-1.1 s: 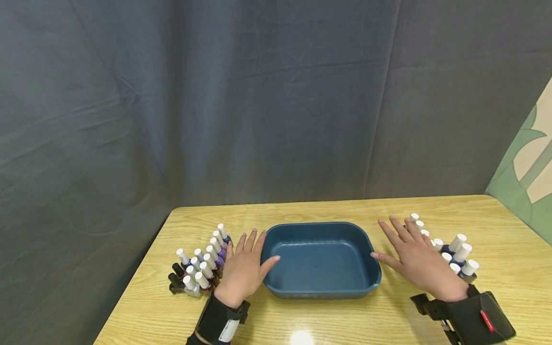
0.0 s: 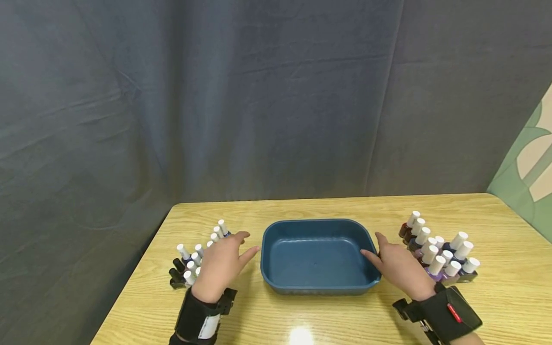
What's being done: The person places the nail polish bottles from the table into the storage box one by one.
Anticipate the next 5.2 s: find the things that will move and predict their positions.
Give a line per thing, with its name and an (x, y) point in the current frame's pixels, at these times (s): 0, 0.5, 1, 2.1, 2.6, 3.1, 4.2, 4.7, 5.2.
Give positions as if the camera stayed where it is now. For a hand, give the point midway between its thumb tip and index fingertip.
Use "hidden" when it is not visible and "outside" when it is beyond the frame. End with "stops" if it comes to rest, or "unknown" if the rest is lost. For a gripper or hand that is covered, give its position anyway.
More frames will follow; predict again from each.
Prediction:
black nail polish bottle with black cap: (177, 283) (177, 283) (177, 283) (176, 282) (176, 281) (164, 279) (266, 262) (284, 268) (285, 276)
left hand: (260, 244) (224, 237) (187, 248) (179, 279) (180, 274) (164, 272) (269, 251) (288, 261) (290, 269)
right hand: (376, 245) (374, 255) (377, 261) stops

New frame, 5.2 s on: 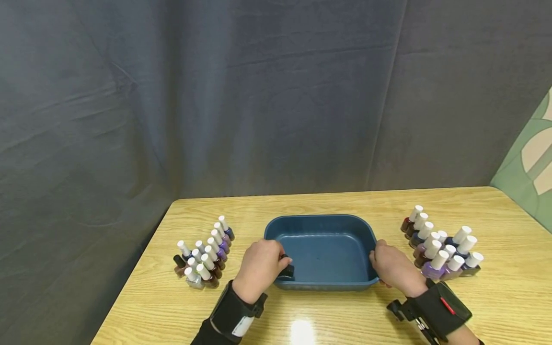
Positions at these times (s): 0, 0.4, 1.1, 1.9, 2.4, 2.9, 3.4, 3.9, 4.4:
brownish-pink nail polish bottle with black cap: (180, 265) (180, 265) (180, 265) (180, 265) (180, 265) (181, 264) (180, 264) (168, 258) (168, 241)
left hand: (292, 265) (290, 269) (283, 257) (171, 252) (177, 262) (183, 264) (182, 264) (165, 257) (165, 238)

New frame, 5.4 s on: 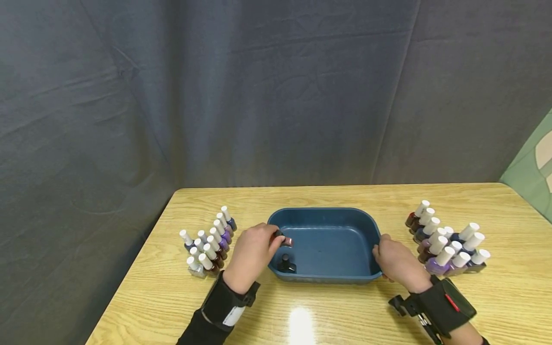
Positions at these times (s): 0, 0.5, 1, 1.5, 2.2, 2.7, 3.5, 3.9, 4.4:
brownish-pink nail polish bottle with black cap: (284, 240) (286, 252) (287, 255) (287, 257) (288, 258) (284, 257) stops
left hand: (288, 238) (288, 249) (290, 253) (292, 255) (292, 247) (224, 217) (183, 235) (188, 235) (193, 236)

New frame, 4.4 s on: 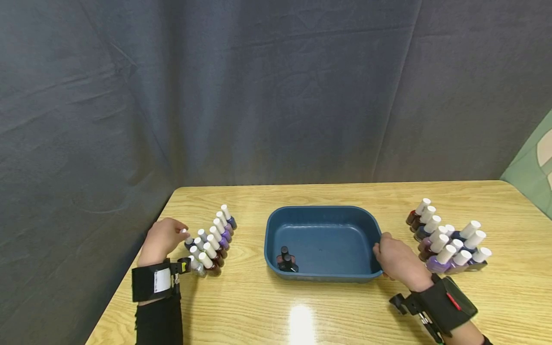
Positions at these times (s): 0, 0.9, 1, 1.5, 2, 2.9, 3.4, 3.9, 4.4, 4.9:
dark blue nail polish bottle with white cap: (188, 239) (181, 228) (180, 225) (220, 215) (277, 230) (282, 243) stops
left hand: (193, 235) (182, 224) (181, 220) (219, 210) (281, 226) (290, 242) (290, 244) (289, 245) (281, 236) (211, 242)

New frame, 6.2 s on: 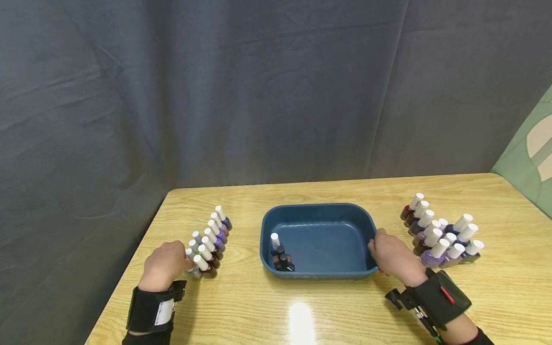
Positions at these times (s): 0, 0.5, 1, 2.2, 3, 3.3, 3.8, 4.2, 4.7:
silver nail polish bottle with white cap: (193, 269) (189, 271) (165, 249) (237, 216) (279, 219) (277, 224) (278, 232) (280, 237) (281, 240)
left hand: (191, 267) (186, 269) (162, 253) (238, 214) (282, 219) (280, 222) (282, 228) (284, 228) (286, 231)

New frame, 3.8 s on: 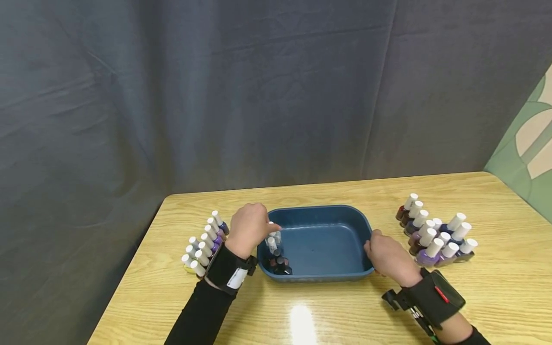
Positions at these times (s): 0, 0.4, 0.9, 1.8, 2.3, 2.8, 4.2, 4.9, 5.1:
yellow nail polish bottle with white cap: (189, 264) (189, 264) (189, 264) (189, 264) (189, 264) (189, 264) (186, 264) (169, 251) (172, 232)
left hand: (279, 231) (281, 231) (283, 234) (282, 232) (229, 220) (187, 247) (186, 267) (167, 249) (166, 231)

